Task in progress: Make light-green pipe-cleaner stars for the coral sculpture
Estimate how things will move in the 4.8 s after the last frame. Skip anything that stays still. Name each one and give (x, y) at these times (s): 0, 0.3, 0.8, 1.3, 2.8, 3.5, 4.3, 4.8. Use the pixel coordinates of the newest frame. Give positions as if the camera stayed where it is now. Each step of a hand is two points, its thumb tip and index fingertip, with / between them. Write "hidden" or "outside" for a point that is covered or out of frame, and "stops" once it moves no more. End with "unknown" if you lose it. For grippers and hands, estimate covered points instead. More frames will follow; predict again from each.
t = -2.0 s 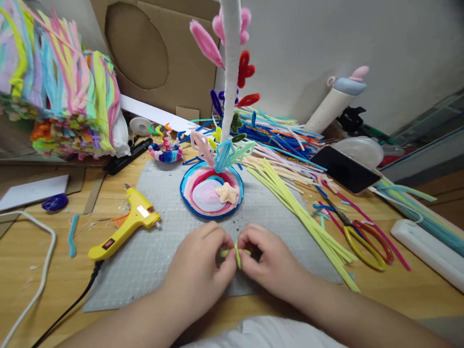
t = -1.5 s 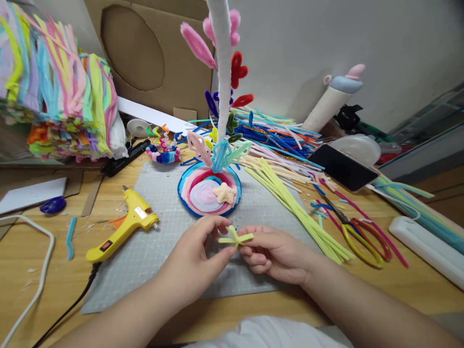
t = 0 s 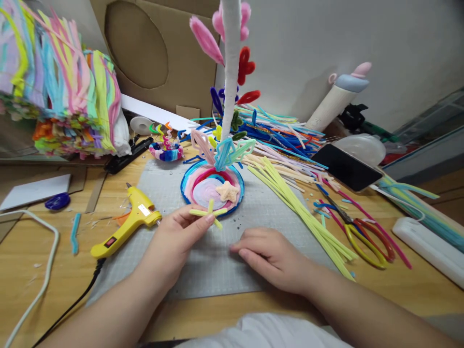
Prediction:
light-green pipe-cleaner star: (210, 214) (227, 237) (229, 233) (235, 234) (228, 219) (237, 232) (230, 221) (235, 220)
left hand: (218, 216)/(213, 221) (233, 240)/(225, 252) (237, 238)/(231, 247) (241, 231)/(231, 233) (233, 217)/(225, 230) (245, 232)/(231, 242) (234, 219)/(226, 231) (236, 219)/(233, 222)
right hand: (241, 255)/(234, 264) (249, 232)/(238, 245) (237, 236)/(237, 236) (239, 221)/(239, 225) (242, 220)/(242, 226) (243, 220)/(245, 227) (239, 228)/(244, 238) (247, 218)/(249, 228)

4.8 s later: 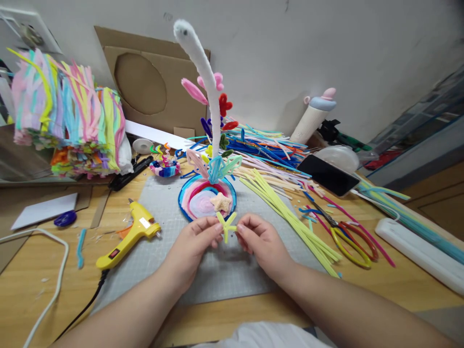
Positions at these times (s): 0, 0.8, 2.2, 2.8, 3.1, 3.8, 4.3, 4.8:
light-green pipe-cleaner star: (226, 227) (231, 232) (228, 233) (228, 236) (228, 236) (228, 238) (227, 233) (226, 235)
left hand: (226, 225)/(225, 229) (225, 236)/(228, 234) (223, 239)/(228, 240) (224, 242)/(224, 250) (223, 244)/(224, 252) (223, 245)/(223, 255) (220, 239)/(223, 245) (222, 234)/(225, 237)
right hand: (236, 225)/(240, 234) (233, 230)/(236, 240) (234, 240)/(232, 244) (233, 244)/(237, 255) (232, 245)/(237, 257) (231, 247)/(235, 258) (233, 242)/(232, 252) (233, 236)/(227, 233)

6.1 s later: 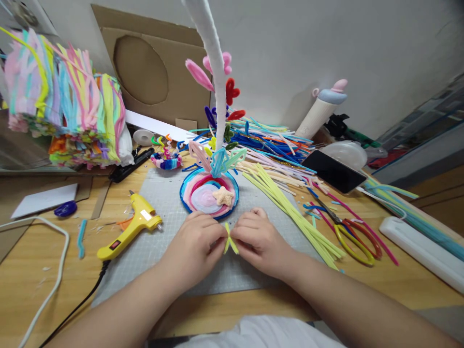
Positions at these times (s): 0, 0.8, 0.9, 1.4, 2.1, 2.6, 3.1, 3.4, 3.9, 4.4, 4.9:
light-green pipe-cleaner star: (229, 238) (230, 227) (229, 227) (230, 229) (225, 224) (228, 222) (229, 224) (225, 225) (227, 225) (225, 224) (226, 228)
left hand: (224, 239)/(225, 247) (227, 234)/(228, 233) (226, 234)/(228, 236) (226, 234)/(226, 241) (220, 225)/(223, 226) (222, 228)/(224, 235) (220, 211)/(223, 222) (232, 224)/(226, 229) (227, 216)/(226, 226) (232, 227)/(222, 235) (234, 227)/(223, 239)
right hand: (234, 240)/(236, 247) (234, 231)/(234, 237) (234, 231)/(234, 238) (234, 233)/(235, 242) (242, 220)/(239, 224) (237, 216)/(236, 220) (234, 219)/(237, 225) (233, 221)/(233, 225) (229, 232)/(228, 236) (230, 231)/(237, 237) (235, 223)/(234, 223)

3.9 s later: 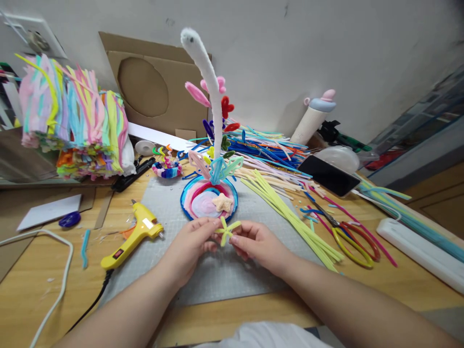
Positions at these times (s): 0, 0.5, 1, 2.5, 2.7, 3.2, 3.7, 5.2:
light-green pipe-cleaner star: (227, 231) (225, 230) (226, 234) (226, 230) (228, 231) (229, 228) (230, 218) (234, 230)
left hand: (227, 222)/(226, 232) (232, 233)/(222, 241) (234, 233)/(223, 245) (233, 232)/(224, 240) (229, 224)/(227, 237) (230, 228)/(223, 238) (221, 216)/(222, 221) (226, 231)/(232, 241)
right hand: (229, 238)/(229, 241) (231, 236)/(237, 242) (235, 229)/(234, 229) (237, 235)/(233, 227) (232, 234)/(234, 240) (243, 217)/(235, 232) (235, 223)/(237, 233) (232, 230)/(239, 237)

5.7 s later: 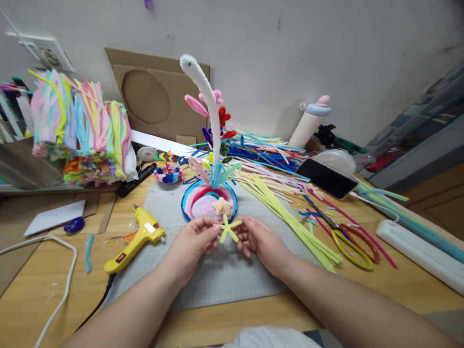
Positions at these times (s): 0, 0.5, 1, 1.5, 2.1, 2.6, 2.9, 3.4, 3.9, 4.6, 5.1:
long light-green pipe cleaner: hidden hidden hidden hidden hidden hidden hidden (280, 206) (287, 235) (283, 238) (284, 246)
left hand: (227, 226)/(220, 228) (227, 227)/(220, 228) (227, 228)/(221, 232) (224, 226)/(219, 232) (226, 234)/(221, 230) (226, 236)/(221, 225) (225, 234)/(221, 224) (225, 232)/(218, 221) (224, 235)/(219, 219) (223, 235)/(219, 217) (224, 232)/(215, 217)
right hand: (242, 217)/(233, 230) (237, 223)/(237, 227) (232, 231)/(233, 233) (260, 202)/(258, 201) (277, 189)/(277, 193) (272, 179)/(266, 177) (270, 187)/(272, 189) (262, 192)/(250, 185) (234, 236)/(227, 238) (227, 235)/(230, 241) (220, 237)/(224, 236)

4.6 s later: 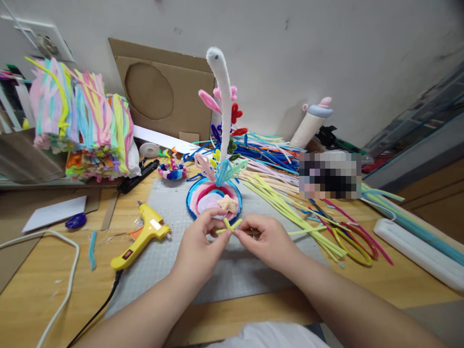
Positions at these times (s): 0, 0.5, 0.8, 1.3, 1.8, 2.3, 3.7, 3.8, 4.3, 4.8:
light-green pipe-cleaner star: (231, 228) (229, 228) (232, 227) (233, 227) (235, 235) (249, 273) (235, 220) (232, 220) (230, 221) (228, 225)
long light-green pipe cleaner: (291, 234) (293, 241) (295, 241) (292, 242) (296, 236) (265, 231) (215, 174) (201, 177) (182, 198) (177, 211)
left hand: (232, 231)/(227, 214) (233, 229)/(223, 213) (234, 224)/(225, 212) (240, 232)/(232, 230) (239, 237)/(239, 240) (249, 279)/(250, 280) (235, 221)/(234, 224) (232, 221)/(231, 225) (237, 226)/(227, 221) (233, 225)/(226, 233)
right hand: (235, 231)/(237, 237) (229, 233)/(232, 232) (232, 231)/(237, 232) (233, 234)/(237, 233) (236, 233)/(238, 234) (266, 283)/(256, 279) (239, 226)/(233, 225) (237, 226)/(231, 225) (232, 227)/(228, 228) (229, 228)/(230, 231)

